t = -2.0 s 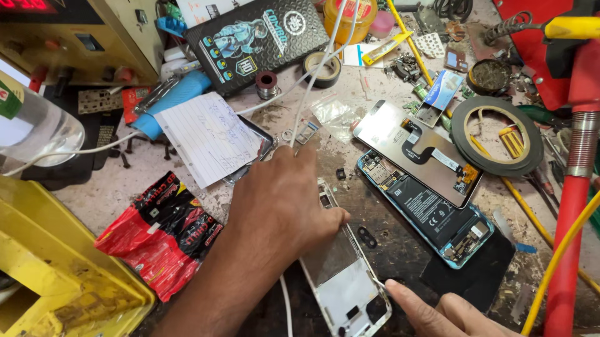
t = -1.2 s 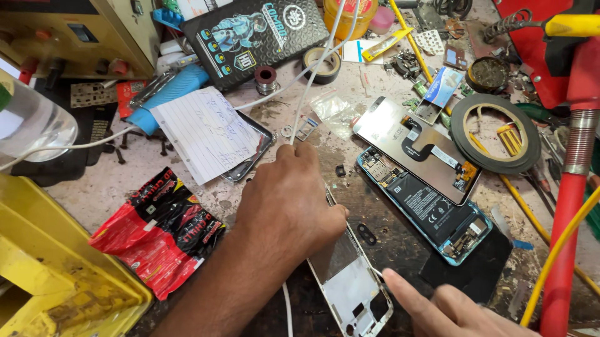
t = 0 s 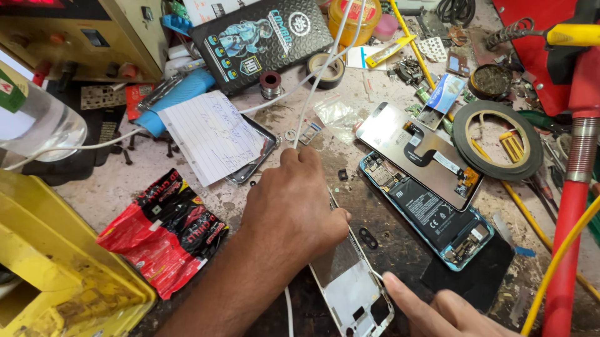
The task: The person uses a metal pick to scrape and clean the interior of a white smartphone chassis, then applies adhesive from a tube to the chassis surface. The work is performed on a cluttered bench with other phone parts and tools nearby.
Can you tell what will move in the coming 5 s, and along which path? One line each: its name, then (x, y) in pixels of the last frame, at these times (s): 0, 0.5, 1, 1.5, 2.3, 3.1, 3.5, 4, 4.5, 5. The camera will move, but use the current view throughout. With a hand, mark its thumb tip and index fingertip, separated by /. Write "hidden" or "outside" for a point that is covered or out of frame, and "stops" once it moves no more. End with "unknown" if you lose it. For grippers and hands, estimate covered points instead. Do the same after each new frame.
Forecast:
white smartphone chassis: (343, 266) (324, 265) (314, 265) (305, 261) (302, 267) (304, 272) (302, 273) (298, 269) (294, 266) (288, 256)
thin metal pick: (378, 276) (357, 262) (365, 290) (343, 263) (327, 246) (319, 232) (303, 211) (368, 210) (384, 319) (369, 297)
left hand: (343, 218)/(302, 162) (326, 216)/(286, 166) (318, 217)/(275, 166) (315, 199)/(273, 165) (274, 193)/(269, 166) (277, 196)/(275, 166) (284, 201)/(277, 169) (266, 202)/(264, 171) (289, 185)/(264, 164) (263, 181)/(257, 158)
right hand: (410, 318)/(382, 271) (409, 304)/(391, 267) (397, 316)/(374, 277) (387, 307)/(362, 261) (353, 285)/(335, 239) (342, 274)/(332, 234) (322, 234)/(311, 205) (376, 219)/(377, 214) (426, 331)/(401, 301) (415, 320)/(403, 297)

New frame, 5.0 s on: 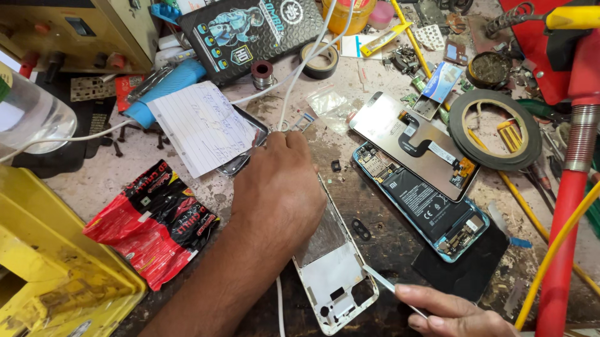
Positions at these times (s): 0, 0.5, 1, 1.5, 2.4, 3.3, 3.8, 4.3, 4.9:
white smartphone chassis: (326, 252) (326, 250) (325, 252) (327, 253) (325, 256) (328, 265) (332, 270) (336, 271) (338, 268)
thin metal pick: (396, 292) (383, 287) (390, 291) (383, 285) (381, 277) (366, 270) stops
left hand: (300, 176)/(291, 152) (302, 180)/(295, 151) (299, 184)/(292, 155) (301, 185)/(293, 158) (301, 188)/(294, 158) (303, 195)/(294, 163) (300, 211)/(280, 172) (300, 214)/(280, 174) (302, 201)/(285, 175)
right hand: (444, 315)/(431, 292) (414, 315)/(398, 276) (429, 318)/(414, 297) (418, 304)/(405, 286) (390, 302)/(397, 294) (409, 306)/(388, 273) (419, 328)/(380, 287) (424, 327)/(384, 287) (415, 322)/(385, 283)

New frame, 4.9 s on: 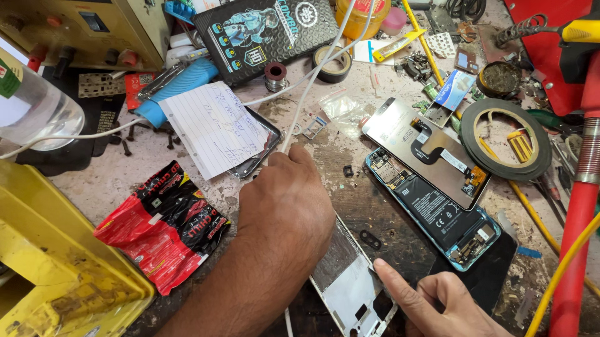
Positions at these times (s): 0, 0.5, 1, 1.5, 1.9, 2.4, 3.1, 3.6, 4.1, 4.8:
white smartphone chassis: (342, 266) (343, 269) (345, 267) (347, 266) (347, 265) (347, 267) (350, 263) (365, 256) (348, 267) (344, 271)
thin metal pick: (371, 270) (372, 262) (374, 253) (383, 264) hidden hidden (416, 246) (408, 258) (396, 274) (391, 270)
left hand: (307, 199)/(290, 172) (308, 198)/(291, 165) (309, 207)/(292, 169) (310, 203)/(296, 171) (311, 196)/(298, 170) (313, 194)/(297, 170) (320, 200)/(306, 166) (367, 229)/(328, 178) (345, 206)/(316, 189) (315, 216)/(304, 204)
right hand: (416, 323)/(386, 283) (390, 280)/(363, 235) (405, 277)/(388, 246) (408, 290)/(391, 257) (420, 303)/(399, 267) (407, 295)/(380, 251) (425, 255)/(422, 235) (434, 282)/(430, 259) (425, 308)/(407, 276) (420, 292)/(402, 266)

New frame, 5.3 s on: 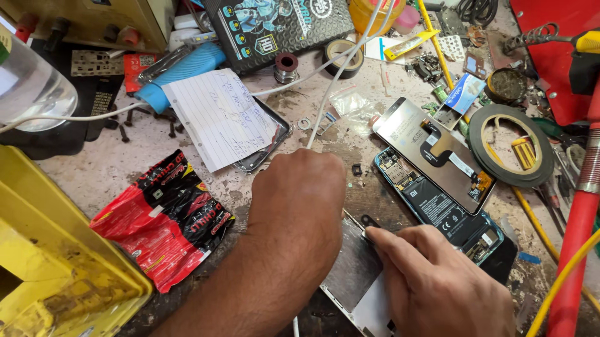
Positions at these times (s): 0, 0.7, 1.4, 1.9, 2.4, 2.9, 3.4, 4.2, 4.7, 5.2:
thin metal pick: (366, 234) (342, 214) (360, 226) (356, 223) (365, 198) hidden hidden (351, 170) hidden hidden
left hand: (311, 210)/(318, 198) (311, 201)/(316, 194) (315, 200)/(319, 194) (313, 206)/(317, 200) (322, 207)/(323, 197) (318, 191)/(318, 196) (322, 197)/(324, 199) (318, 194)/(313, 193) (308, 192)/(311, 192) (310, 194)/(316, 194)
right hand: (384, 256)/(374, 234) (362, 233)/(353, 213) (381, 255)/(366, 225) (374, 251)/(366, 216) (353, 218)/(359, 202) (366, 238)/(367, 222) (351, 201)/(355, 185) (337, 206)/(346, 195) (391, 261)/(369, 225) (390, 267)/(368, 233)

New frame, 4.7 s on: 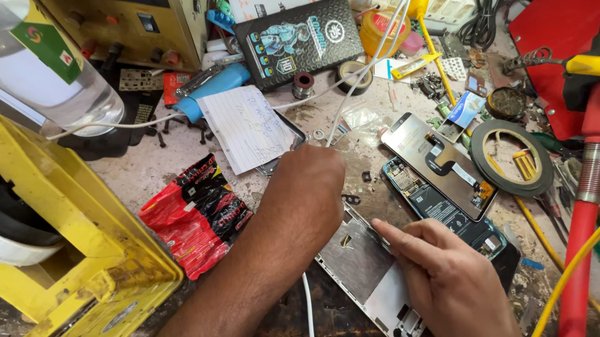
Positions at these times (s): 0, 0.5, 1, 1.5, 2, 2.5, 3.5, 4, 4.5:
white smartphone chassis: (366, 264) (366, 264) (367, 266) (362, 267) (361, 267) (357, 264) (369, 274) (390, 278) (383, 291)
thin metal pick: hidden hidden hidden hidden hidden hidden hidden (420, 170) (409, 179)
left hand: (323, 187)/(326, 188) (325, 189)/(330, 189) (327, 195)/(334, 191) (332, 199)/(334, 192) (334, 199)/(334, 191) (329, 188)/(329, 163) (332, 185)/(326, 157) (365, 214)/(352, 153) (367, 228)/(364, 162)
right hand: (400, 254)/(379, 220) (399, 262)/(378, 228) (394, 255)/(375, 223) (381, 246)/(366, 213) (376, 241)/(358, 209) (362, 224)/(340, 195) (357, 200)/(357, 192) (401, 183)/(397, 196) (400, 186)/(397, 199)

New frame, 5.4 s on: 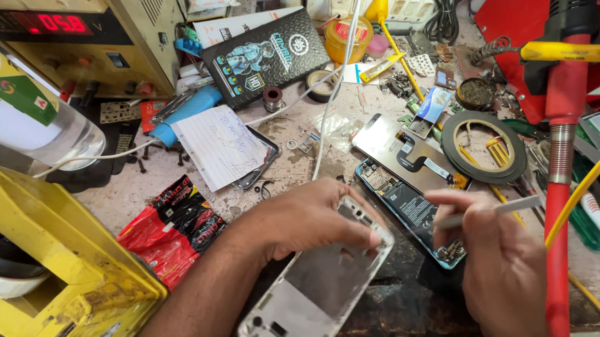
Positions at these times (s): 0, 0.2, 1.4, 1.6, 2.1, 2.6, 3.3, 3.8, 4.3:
white smartphone chassis: (319, 276) (311, 278) (306, 275) (307, 274) (308, 272) (307, 273) (313, 274) stops
thin metal pick: (489, 211) (446, 280) (428, 279) (420, 275) (430, 272) (436, 272) (430, 273) (434, 261) (445, 254)
left hand: (373, 242)/(372, 231) (363, 249)/(363, 239) (358, 251)/(360, 238) (359, 250)/(363, 238) (358, 246)/(360, 237) (355, 247)/(358, 237) (353, 248)/(353, 238) (354, 247)/(351, 239) (354, 243)/(352, 238)
right hand: (478, 210)/(439, 207) (417, 266)/(422, 254) (392, 270)/(397, 261) (405, 270)/(410, 265) (392, 244)/(405, 248) (394, 248)/(408, 251) (401, 253)/(417, 265) (409, 251)/(416, 254) (422, 247)/(425, 251)

